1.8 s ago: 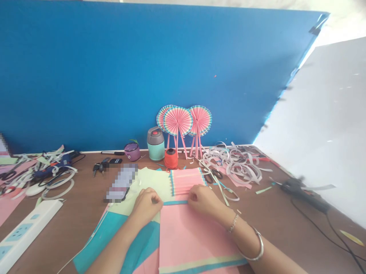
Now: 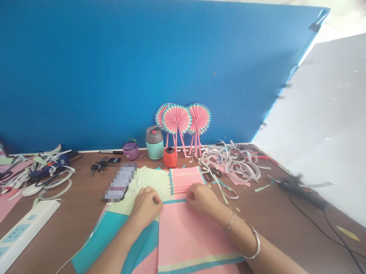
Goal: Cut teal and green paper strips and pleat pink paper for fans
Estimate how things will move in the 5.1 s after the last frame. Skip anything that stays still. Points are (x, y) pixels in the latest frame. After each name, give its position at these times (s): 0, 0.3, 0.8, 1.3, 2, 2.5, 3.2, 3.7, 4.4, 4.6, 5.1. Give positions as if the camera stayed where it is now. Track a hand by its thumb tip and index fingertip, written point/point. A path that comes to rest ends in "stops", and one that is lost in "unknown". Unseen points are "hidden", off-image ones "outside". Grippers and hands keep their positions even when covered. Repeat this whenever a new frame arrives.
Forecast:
left hand: (157, 203)/(158, 207) (157, 202)/(156, 202) (157, 203)/(157, 202) (157, 202)/(156, 203) (157, 203)/(156, 203) (154, 202)/(157, 201) (167, 200)/(164, 200) (168, 212)/(169, 209) (170, 208)/(174, 203) (170, 209)/(175, 205) (171, 208)/(175, 207)
right hand: (195, 199)/(192, 202) (196, 199)/(193, 202) (198, 195)/(198, 200) (200, 196)/(200, 199) (199, 194)/(200, 197) (205, 193)/(209, 194) (209, 192)/(213, 194) (206, 188)/(209, 194) (199, 189)/(194, 191) (200, 194)/(195, 195) (200, 195)/(193, 194)

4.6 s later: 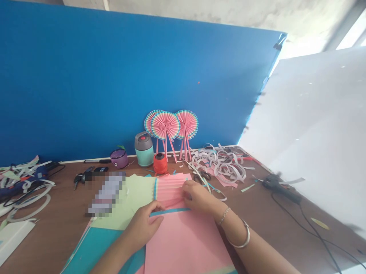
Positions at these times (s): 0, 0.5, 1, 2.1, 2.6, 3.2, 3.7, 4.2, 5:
pink paper sheet with striped border: (184, 244) (183, 245) (188, 246) (184, 252) (187, 258) (185, 252) (184, 250) (185, 247) (165, 249)
long teal paper strip: (170, 211) (170, 212) (174, 215) (171, 223) (178, 233) (181, 222) (171, 219) (171, 220) (157, 211)
short teal paper strip: (210, 186) (210, 186) hidden (208, 169) (197, 172) (194, 169) (194, 210) (193, 206) (185, 211)
left hand: (160, 217)/(165, 212) (161, 217)/(165, 215) (165, 220)/(169, 215) (156, 216)/(166, 214) (181, 266)/(194, 247) (166, 247)/(185, 234) (163, 229)/(167, 217) (165, 219)/(163, 226) (145, 201)/(145, 202)
right hand: (190, 199)/(185, 200) (190, 200)/(184, 199) (214, 185)/(210, 184) (209, 171)/(210, 161) (197, 173)/(201, 171) (197, 173)/(198, 176) (199, 211)/(198, 212) (199, 206)/(196, 208) (193, 210)/(188, 214)

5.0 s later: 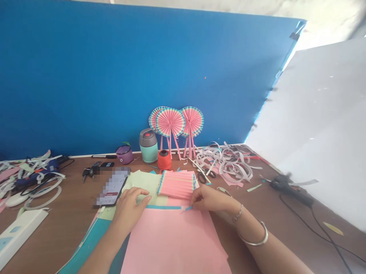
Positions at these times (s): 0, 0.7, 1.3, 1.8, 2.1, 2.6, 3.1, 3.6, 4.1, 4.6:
pink paper sheet with striped border: (169, 244) (171, 237) (172, 237) (174, 238) stops
short teal paper strip: (189, 208) (189, 198) (185, 202) (184, 201) (183, 201) (183, 203) (183, 203) stops
left hand: (149, 196)/(149, 197) (167, 220)/(173, 221) (162, 225)/(176, 216) (169, 225)/(179, 219) (166, 229)/(182, 221) (166, 230)/(180, 220) (167, 227)/(180, 221) (169, 229)/(181, 222) (169, 228)/(180, 224) (169, 229)/(179, 226)
right hand: (196, 207)/(192, 211) (193, 199)/(191, 200) (191, 201)/(189, 204) (190, 198)/(184, 195) (190, 197)/(183, 196) (190, 198)/(183, 194) (190, 199)/(182, 195) (190, 199)/(182, 195) (190, 198)/(185, 193) (193, 196)/(190, 191)

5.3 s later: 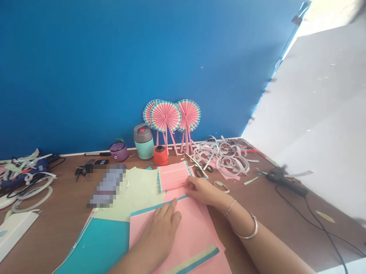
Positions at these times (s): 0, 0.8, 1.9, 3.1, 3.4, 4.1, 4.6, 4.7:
right hand: (190, 193)/(187, 189) (190, 186)/(194, 188) (195, 193)/(198, 198) (193, 191)/(196, 196) (195, 194)/(197, 198) (200, 194)/(201, 196) stops

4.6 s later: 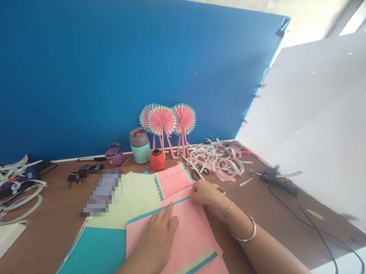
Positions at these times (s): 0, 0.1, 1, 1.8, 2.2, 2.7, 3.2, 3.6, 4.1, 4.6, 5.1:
pink paper sheet with striped border: (169, 240) (169, 240) (169, 240) (169, 240) (169, 240) (169, 232) (169, 228) (175, 228) (179, 234) stops
long teal paper strip: (150, 213) (150, 213) (150, 213) (150, 213) (150, 213) (151, 207) (153, 202) (158, 204) (163, 206) stops
short teal paper strip: (182, 200) (182, 200) (183, 200) (182, 201) (182, 201) (182, 197) (182, 193) (185, 194) hidden hidden hidden
pale green paper strip: (194, 168) (194, 168) (194, 168) (194, 168) (194, 168) (194, 168) (193, 166) (192, 167) (172, 196) (166, 199) (163, 203)
left hand: (163, 230)/(174, 225) (164, 229)/(174, 225) (162, 232)/(175, 226) (164, 230)/(175, 224) (164, 231)/(175, 224) (160, 226)/(175, 220) (159, 225)/(176, 216) (180, 242)/(189, 234) (147, 196)/(152, 182) (153, 200)/(157, 201) (146, 204)/(142, 209)
right hand: (197, 198)/(197, 200) (197, 199)/(197, 199) (196, 190)/(202, 187) (195, 198)/(196, 204) (193, 196)/(195, 200) (207, 175)/(205, 176) (203, 171)/(199, 169) (201, 170)/(200, 173) (177, 195)/(177, 201) (181, 196)/(180, 199) (185, 199)/(182, 203)

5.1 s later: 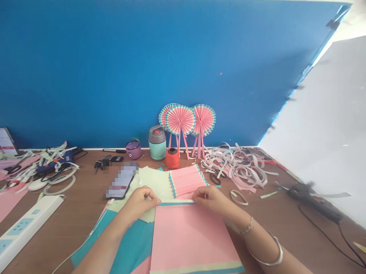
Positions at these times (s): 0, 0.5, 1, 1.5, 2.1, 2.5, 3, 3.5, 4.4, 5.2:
left hand: (161, 200)/(156, 204) (155, 204)/(154, 209) (153, 205)/(152, 210) (151, 205)/(152, 210) (150, 206)/(152, 211) (150, 206)/(151, 211) (151, 205)/(150, 210) (148, 199)/(154, 199) (163, 207)/(166, 191) (157, 200)/(156, 204)
right hand: (198, 201)/(195, 204) (201, 204)/(194, 204) (200, 205)/(193, 203) (200, 205)/(193, 202) (200, 206)/(192, 201) (201, 205)/(193, 201) (203, 204)/(201, 199) (205, 196)/(204, 198) (205, 210)/(203, 207) (196, 207)/(192, 207)

